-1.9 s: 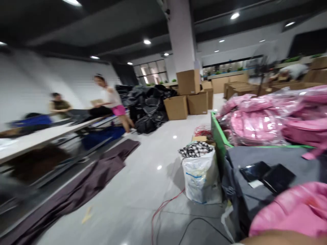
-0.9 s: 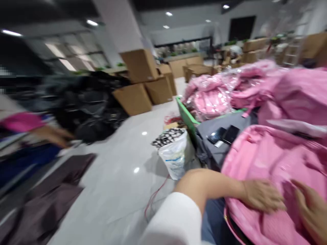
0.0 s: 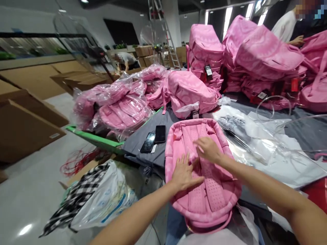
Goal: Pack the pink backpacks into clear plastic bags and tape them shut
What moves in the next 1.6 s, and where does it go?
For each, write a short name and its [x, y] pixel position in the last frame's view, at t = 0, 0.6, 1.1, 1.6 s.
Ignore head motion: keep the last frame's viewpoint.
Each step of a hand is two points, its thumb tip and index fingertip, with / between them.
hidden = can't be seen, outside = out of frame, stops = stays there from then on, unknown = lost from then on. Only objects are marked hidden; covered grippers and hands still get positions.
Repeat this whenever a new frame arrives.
pink backpack: [200, 170] [194, 159] stops
clear plastic bag: [253, 143] [247, 137] [238, 148] [253, 138]
left hand: [201, 182]/[197, 161] [203, 156]/[200, 144] [197, 156]/[197, 145] [199, 158]/[198, 145]
right hand: [197, 151]/[193, 149] [228, 127]/[224, 124] [248, 132]/[254, 130] [276, 95]/[289, 91]

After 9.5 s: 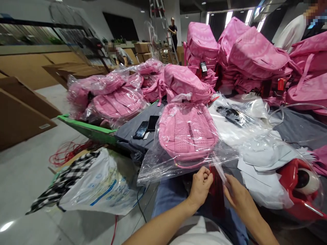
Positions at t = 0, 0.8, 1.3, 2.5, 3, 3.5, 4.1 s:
clear plastic bag: [184, 144] [182, 142] [183, 143] [202, 142] [198, 146] [201, 148] [196, 148]
white tissue paper sheet: [219, 170] [228, 188] [226, 202] [239, 142] [237, 141] [249, 164] [245, 171]
left hand: [214, 172]/[210, 178] [227, 182]/[226, 182] [222, 185]/[226, 185] [220, 148]/[223, 148] [231, 136]/[232, 130] unknown
right hand: [227, 183]/[223, 181] [237, 206]/[225, 192] [248, 233]/[237, 226] [258, 136]/[246, 135] [258, 150]/[249, 145] [250, 167]/[251, 159] [247, 179]/[252, 178]

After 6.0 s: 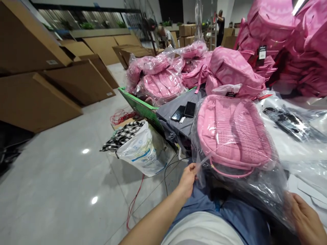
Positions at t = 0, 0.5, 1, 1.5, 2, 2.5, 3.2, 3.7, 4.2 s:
clear plastic bag: [235, 150] [236, 147] [231, 152] [229, 151] [233, 145] [234, 144] [235, 147] [236, 147] [232, 141]
white tissue paper sheet: hidden hidden hidden [297, 192] [300, 190] [283, 179] [290, 180] [285, 179] hidden
left hand: [202, 165]/[199, 169] [207, 152]/[206, 158] [185, 157]/[179, 163] [180, 163]/[179, 155] [180, 155]/[179, 163] [217, 165]/[211, 152] [226, 167]/[227, 164] [239, 163]/[229, 162] [241, 164]/[226, 162]

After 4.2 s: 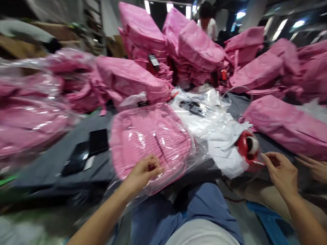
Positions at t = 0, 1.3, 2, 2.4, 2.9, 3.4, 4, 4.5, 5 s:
strip of clear tape: [259, 162] [196, 165] [173, 158] [166, 159] hidden hidden hidden hidden hidden
strip of clear tape: hidden hidden hidden hidden hidden [257, 164] [262, 164] [193, 182] [140, 160]
left hand: [168, 168]/[158, 174] [165, 166]/[158, 171] [164, 165]/[158, 171] [139, 185]/[135, 186] [131, 176]/[133, 180] [131, 179]/[132, 180] [130, 180]/[133, 179] [133, 175]/[135, 179] [133, 173]/[135, 177]
right hand: [261, 153]/[262, 156] [197, 176]/[206, 174] [179, 163]/[182, 155] [178, 165]/[180, 157] [177, 167]/[180, 157] [262, 158]/[261, 161] [268, 161]/[267, 164] [192, 182]/[199, 188] [147, 165]/[146, 156]

